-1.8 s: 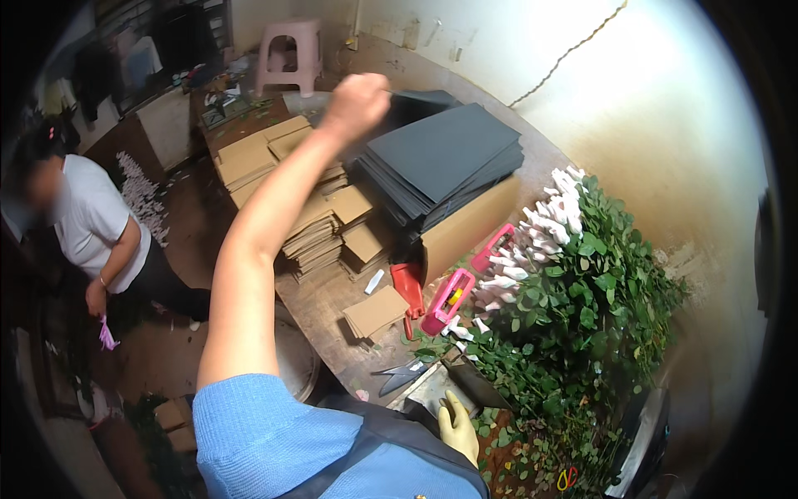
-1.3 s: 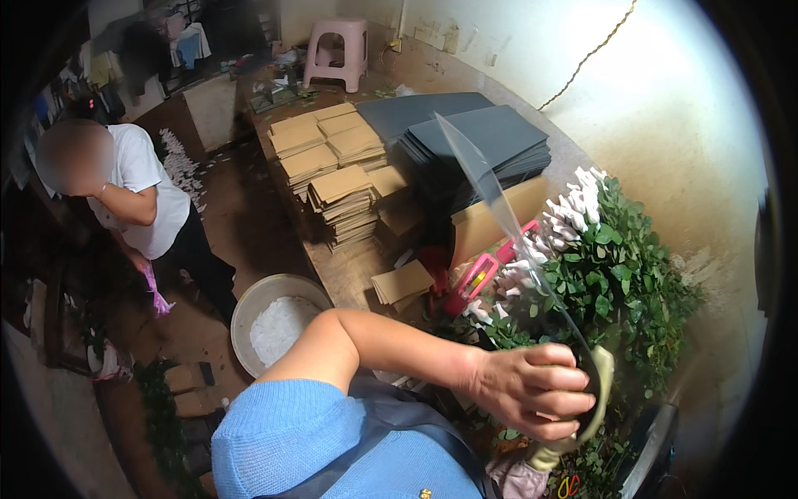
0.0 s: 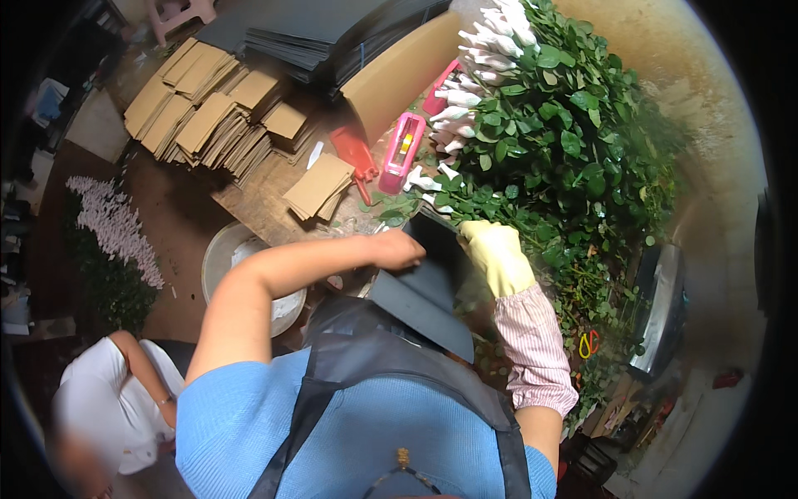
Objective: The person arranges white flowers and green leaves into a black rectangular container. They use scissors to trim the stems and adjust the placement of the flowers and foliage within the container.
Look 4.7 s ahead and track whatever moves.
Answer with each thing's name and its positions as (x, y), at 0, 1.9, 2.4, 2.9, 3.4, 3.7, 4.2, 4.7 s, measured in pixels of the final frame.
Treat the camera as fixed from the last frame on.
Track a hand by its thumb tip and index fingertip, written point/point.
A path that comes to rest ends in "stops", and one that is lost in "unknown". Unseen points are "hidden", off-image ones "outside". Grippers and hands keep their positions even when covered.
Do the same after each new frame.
black corrugated sheet: (424, 284) (438, 262) (442, 259) stops
small brown cardboard piece: (318, 186) (318, 186) (418, 264) (411, 262) (430, 251) stops
long-stemmed rose: hidden hidden hidden (521, 230) (547, 244) (489, 319) (477, 335) (477, 335)
long-stemmed rose: hidden hidden hidden hidden hidden hidden (511, 267) (485, 326)
left hand: (418, 272)/(417, 256) (422, 277)/(435, 255) (392, 269)/(412, 241) (397, 276)/(414, 267) (393, 271)/(409, 261) (396, 279)/(421, 236) (396, 276)/(405, 270) (396, 279)/(419, 250)
right hand: (466, 238)/(468, 238) (393, 223)/(384, 192) (424, 262)/(420, 269) (467, 252)/(457, 253) (555, 261)/(555, 249) (512, 331)/(508, 326) (502, 279)/(504, 269) (487, 320)/(487, 322)

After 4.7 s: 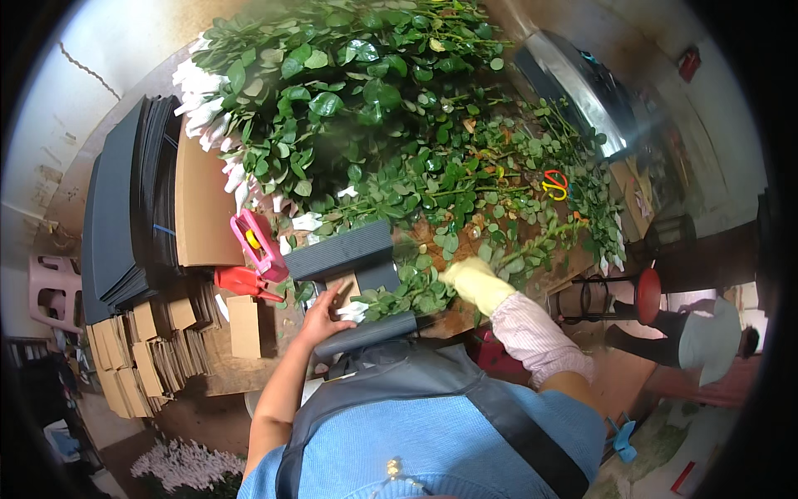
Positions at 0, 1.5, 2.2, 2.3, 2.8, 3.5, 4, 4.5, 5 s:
long-stemmed rose: hidden (420, 210) (442, 244) (448, 252) (439, 265) hidden hidden hidden hidden
long-stemmed rose: hidden hidden hidden hidden hidden (374, 51) (381, 79) (400, 120) (473, 151)
left hand: (354, 325)/(345, 289) (349, 309)/(341, 297) (346, 302)/(335, 287) (346, 300)/(332, 282) (341, 305)/(336, 290) (347, 305)/(341, 289) stops
right hand: (443, 277)/(448, 275) (432, 224)/(429, 219) (468, 235)/(462, 236) (460, 249)/(461, 253) (440, 183)/(436, 172) (397, 68)/(394, 31) (437, 91)/(426, 82) (526, 168)/(496, 138) (609, 207)/(594, 185)

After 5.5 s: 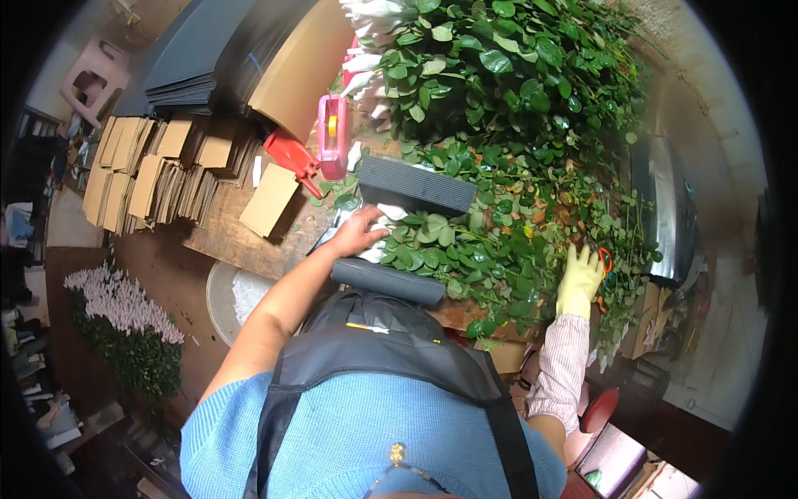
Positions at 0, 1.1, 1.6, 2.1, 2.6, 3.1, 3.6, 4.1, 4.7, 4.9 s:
long-stemmed rose: (493, 243) (483, 244) (477, 238) (479, 243) (469, 235) stops
white mesh bud sleeves: (380, 233) (387, 229) (324, 209) (366, 222) (364, 228) (356, 236) (344, 257) (342, 262) (235, 283) hidden
left hand: (388, 234)/(385, 217) (387, 225)/(384, 222) (335, 201)/(339, 208) (374, 215)/(368, 217) (377, 228)/(372, 229) (371, 241)/(360, 243) (372, 262)/(362, 256) (367, 249)/(364, 255) (312, 272)/(304, 263) (377, 258)/(372, 221)
right hand: (577, 269)/(575, 246) (417, 233)/(422, 215) (412, 233)/(418, 216) (409, 230)/(419, 215) (404, 240)/(413, 225) (404, 252)/(415, 228) (394, 249)/(397, 239) (408, 269)/(407, 265) stops

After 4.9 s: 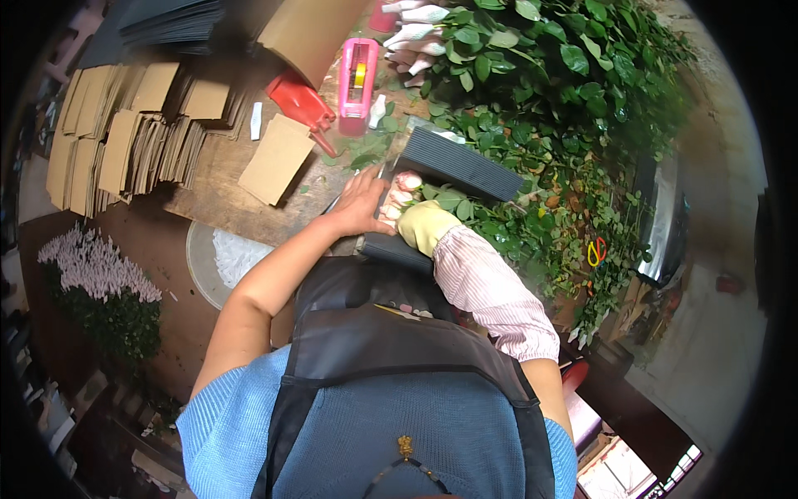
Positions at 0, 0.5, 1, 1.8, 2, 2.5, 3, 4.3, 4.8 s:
black corrugated sheet: outside outside outside outside outside outside outside outside (493, 99)
left hand: (389, 227)/(384, 185) (384, 224)/(389, 202) (388, 217)/(385, 181) (396, 203)/(385, 173) (397, 204)/(389, 174) (396, 196)/(387, 181) (397, 194)/(387, 178) outside (391, 193)/(378, 174)
right hand: (418, 239)/(414, 236) (399, 216)/(408, 224) (403, 200)/(404, 202) (411, 196)/(412, 189) (410, 200)/(412, 191) (426, 197)/(414, 178) (410, 188)/(407, 177) (425, 245)/(419, 210) (475, 215)/(480, 229)

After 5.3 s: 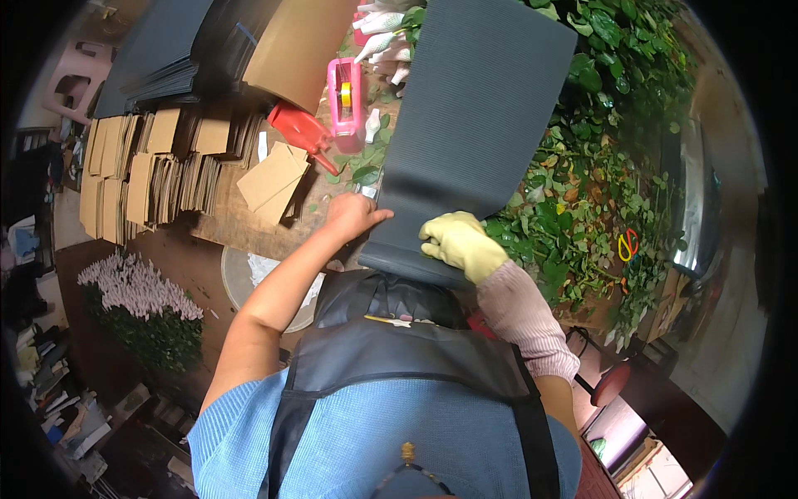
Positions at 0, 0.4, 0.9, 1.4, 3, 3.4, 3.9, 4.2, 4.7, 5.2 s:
black corrugated sheet: (468, 131) (455, 147) (432, 183) (443, 178) stops
small brown cardboard piece: (272, 178) (272, 178) (272, 178) (273, 184) (408, 220) (409, 216) stops
left hand: (392, 215)/(365, 218) (414, 234)/(428, 200) (411, 234)/(419, 197) (408, 221)/(423, 190) (390, 220)/(399, 198) (399, 233)/(407, 217) (388, 236)/(400, 214) (390, 234)/(398, 211) (389, 232)/(399, 221) (390, 230)/(397, 219)
right hand: (427, 245)/(431, 238) (428, 251)/(425, 243) (411, 182)/(419, 169) (282, 178)/(278, 166) (423, 221)/(425, 234) (420, 219)/(424, 240) (514, 154)/(526, 120) (511, 168)/(510, 157) outside outside

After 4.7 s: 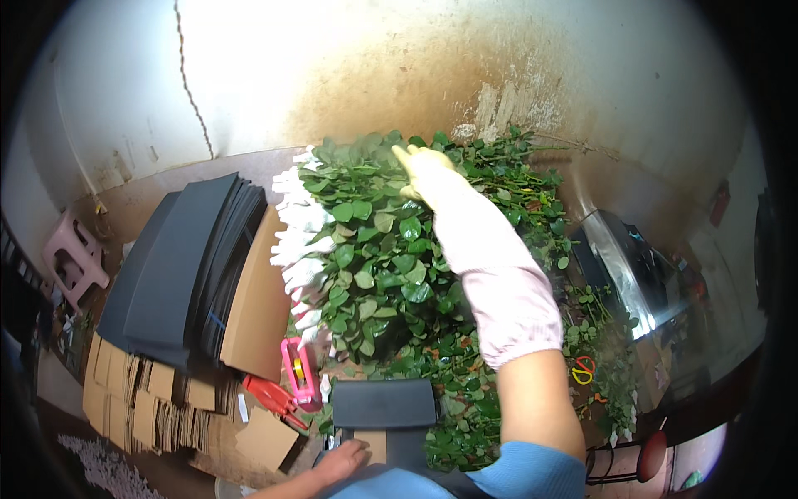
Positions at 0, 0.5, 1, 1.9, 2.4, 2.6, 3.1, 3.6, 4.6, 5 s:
bunch of leafy roses: (405, 172) (419, 185) (431, 278) (450, 365) stops
long-stemmed rose: hidden hidden hidden (449, 354) (481, 455) (473, 467) stops
long-stemmed rose: hidden hidden hidden hidden hidden hidden (442, 359) (474, 389) (469, 457) (469, 457)
long-stemmed rose: hidden hidden hidden hidden hidden hidden hidden hidden (481, 328) (478, 442)
left hand: (363, 462)/(369, 452) (364, 461)/(367, 452) (364, 465)/(366, 450) (363, 464)/(367, 452) (369, 475)/(369, 441) (367, 473)/(367, 459) (366, 474)/(369, 464) (369, 471)/(373, 459) (367, 459)/(369, 453) (370, 458)/(370, 435)
right hand: (407, 188)/(398, 147) (413, 181)/(408, 180) (410, 283)/(390, 251) (439, 349)/(440, 338) (478, 450)/(475, 451) (469, 460)/(469, 458) (436, 364)/(433, 360) (502, 389)/(489, 378) (517, 356)/(507, 338) (497, 441)/(491, 439)

